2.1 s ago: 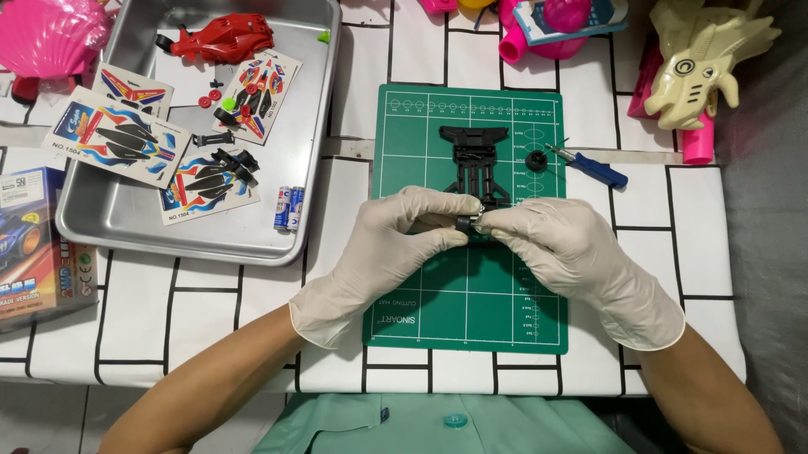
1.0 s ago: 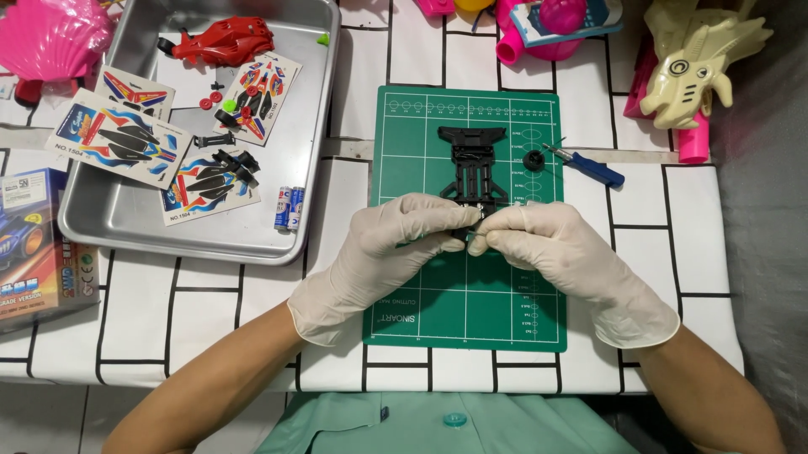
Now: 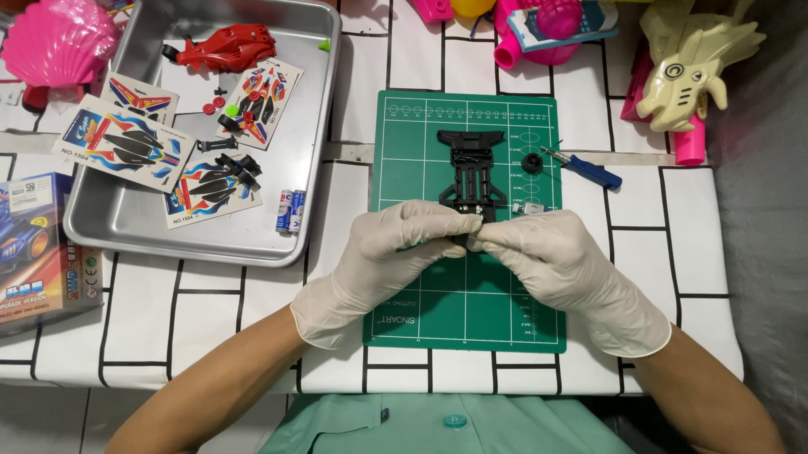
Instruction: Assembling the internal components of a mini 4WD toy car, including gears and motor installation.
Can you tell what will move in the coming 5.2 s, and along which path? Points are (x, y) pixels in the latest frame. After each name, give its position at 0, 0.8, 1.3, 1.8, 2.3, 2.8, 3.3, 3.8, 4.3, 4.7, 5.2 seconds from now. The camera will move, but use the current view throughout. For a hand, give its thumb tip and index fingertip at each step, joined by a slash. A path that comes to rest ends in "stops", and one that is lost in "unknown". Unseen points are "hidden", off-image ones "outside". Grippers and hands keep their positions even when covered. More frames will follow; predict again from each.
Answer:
black wheel hub with metal axle: (462, 238) (455, 235) (460, 234) (457, 231) (462, 245) (455, 232) (460, 233) (469, 223) (469, 222) (482, 219) (479, 225)
black rubber tire: (229, 122) (229, 122) (229, 122) (229, 122) (229, 122) (229, 122) (229, 122) (229, 122) (224, 120) (391, 175) (458, 222)
left hand: (472, 249)/(479, 217) (459, 250)/(461, 222) (456, 239)/(470, 214) (462, 246)/(465, 225) (455, 250)/(470, 231) (460, 250)/(461, 215) (451, 250)/(458, 185) (212, 127)/(225, 91) (233, 132)/(232, 112) (397, 200)/(388, 179) (468, 239)/(462, 194)
right hand: (488, 240)/(471, 233) (493, 229)/(471, 227) (479, 235)/(460, 230) (493, 222)/(471, 224) (475, 243)/(459, 247) (481, 225)/(457, 218) (471, 225)/(457, 219) (478, 227)/(478, 215) (478, 231)/(477, 215) (487, 225)/(484, 211) (488, 221)/(481, 215)

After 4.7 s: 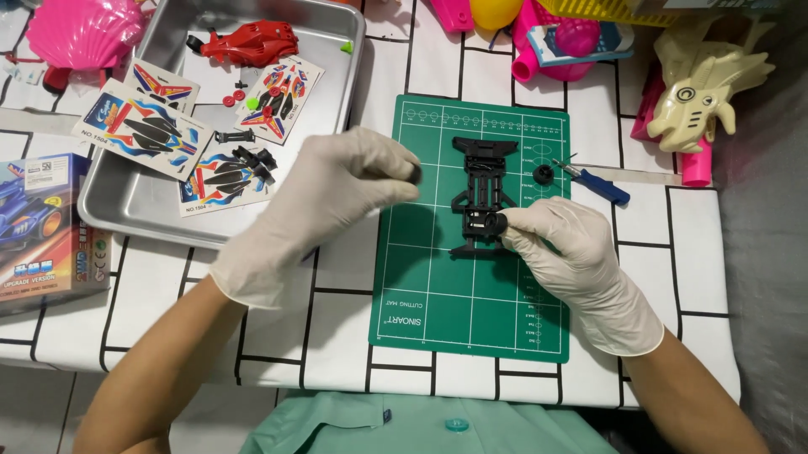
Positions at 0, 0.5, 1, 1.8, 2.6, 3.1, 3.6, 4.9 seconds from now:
black wheel hub with metal axle: (496, 223) (493, 230) (486, 235) (484, 240) (485, 246) (485, 248) (482, 244) (482, 251)
black rubber tire: (413, 174) (478, 225) (484, 234) (484, 239) (484, 246) (484, 248) (481, 243) (481, 250)
left hand: (414, 200)/(407, 179) (482, 242)/(478, 198) (490, 251)/(490, 204) (487, 257)/(487, 214) (490, 263)/(494, 222) (490, 265)/(490, 223) (486, 259)/(486, 219) (489, 269)/(486, 226)
right hand: (500, 230)/(499, 216) (501, 226)/(496, 219) (498, 232)/(491, 224) (496, 238)/(486, 234) (499, 238)/(496, 233) (501, 239)/(506, 249) (497, 238)/(490, 237) (495, 235)/(496, 237)

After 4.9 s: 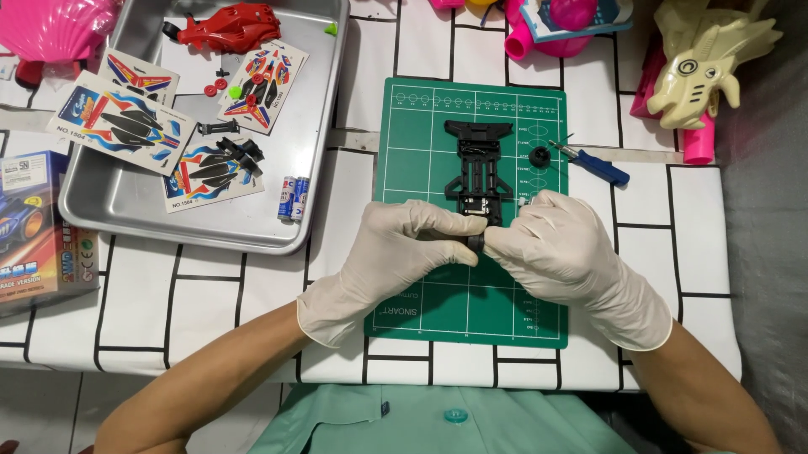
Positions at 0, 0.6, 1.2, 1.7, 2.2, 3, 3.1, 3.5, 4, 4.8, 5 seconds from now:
black wheel hub with metal axle: (477, 241) (480, 240) (479, 240) (476, 242) (476, 223) (521, 165) (533, 163) (558, 168) stops
black rubber tire: (475, 241) (479, 240) (478, 240) (475, 242) (475, 223) (519, 165) (531, 163) (558, 168) stops
left hand: (485, 258)/(481, 215) (487, 260)/(487, 215) (484, 253)/(479, 217) (482, 260)/(479, 226) (480, 239)/(482, 199) (450, 199)/(459, 168) (449, 199)/(458, 170) (442, 197)/(453, 171) (437, 193)/(448, 170) (423, 174)/(432, 145) (410, 161)/(421, 130)
right hand: (491, 224)/(492, 226) (497, 222)/(487, 227) (502, 213)/(495, 227) (494, 219)/(507, 258) (485, 216)/(479, 226) (565, 153)/(571, 149) (567, 145)/(570, 148) (593, 142)/(583, 152) (584, 142)/(577, 143) (610, 130)/(607, 120) (602, 137)/(598, 132)

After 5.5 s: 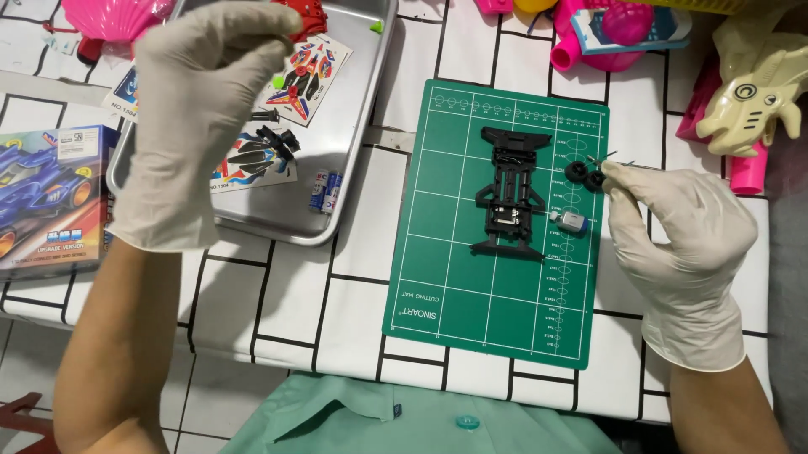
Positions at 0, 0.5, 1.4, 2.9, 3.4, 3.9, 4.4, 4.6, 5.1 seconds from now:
black toy car chassis: (510, 194) (510, 194) (510, 194) (516, 191) (511, 211) (505, 233) (503, 234) (505, 236) (510, 237)
left hand: (289, 45)/(292, 24) (262, 51)/(264, 45) (343, 66)/(341, 50) (510, 206)/(516, 189) (496, 236)/(505, 219) (485, 207)/(503, 170) (489, 185)/(493, 155) (487, 177)/(494, 159) (501, 187)/(500, 167)
right hand: (622, 169)/(615, 169) (613, 170)/(608, 175) (585, 186)/(585, 177) (553, 185)/(561, 170) (546, 184)/(545, 165) (533, 191)/(524, 183) (531, 190)/(521, 189) (530, 190)/(519, 190) (528, 186)/(521, 196)

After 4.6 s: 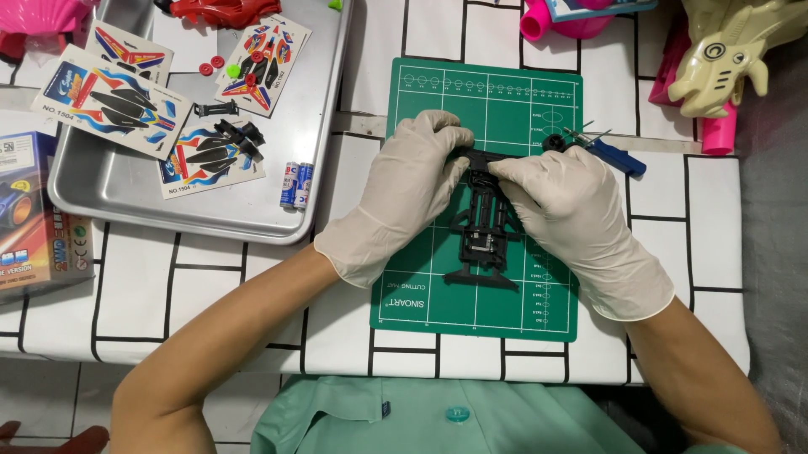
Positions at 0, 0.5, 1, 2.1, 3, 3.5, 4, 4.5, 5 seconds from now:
left hand: (462, 158)/(468, 139) (477, 167)/(475, 147) (484, 192)/(477, 155) (477, 186)/(475, 150) (478, 180)/(463, 141) (469, 160)/(465, 118) (445, 121)/(450, 77) (314, 59)/(310, 18) (209, 60)/(210, 38)
right hand: (507, 168)/(496, 169) (505, 165)/(498, 175) (500, 167)/(496, 178) (499, 176)/(496, 181) (542, 158)/(546, 153) (582, 140)/(584, 140) (572, 145)/(576, 150) (567, 146)/(573, 152) (563, 149)/(571, 151)

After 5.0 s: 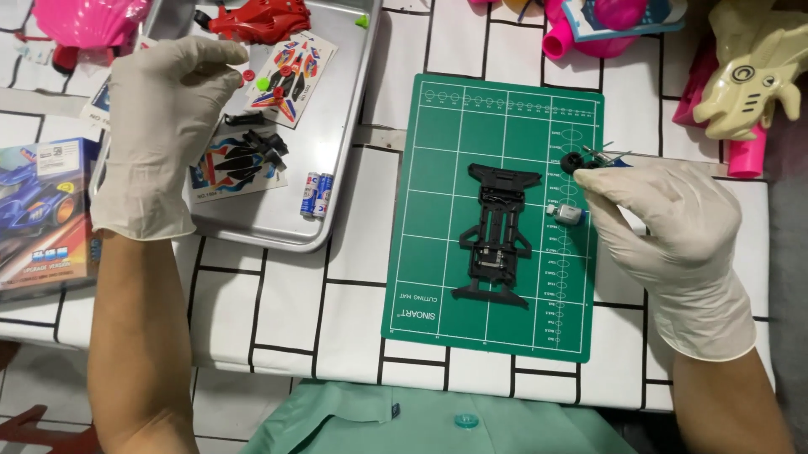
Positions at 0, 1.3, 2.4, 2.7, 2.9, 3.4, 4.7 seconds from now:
black toy car chassis: (496, 235) (496, 235) (496, 235) (496, 235) (496, 235) (496, 232) (507, 207)
small silver and blue motor: (567, 213) (565, 212) (520, 229) (508, 235) (504, 245) (496, 254) hidden
left hand: (241, 74)/(242, 53) (234, 49)/(234, 61) (516, 240)/(524, 222) (499, 244)/(505, 222) (497, 258)/(504, 234) (487, 304)/(505, 230) (493, 270)/(504, 216)
right hand: (580, 169)/(589, 172) (565, 218)/(559, 195) (553, 225)/(521, 236) (515, 270)/(515, 233) (511, 259)/(514, 245) (501, 257)/(496, 256) (516, 231)/(509, 226)

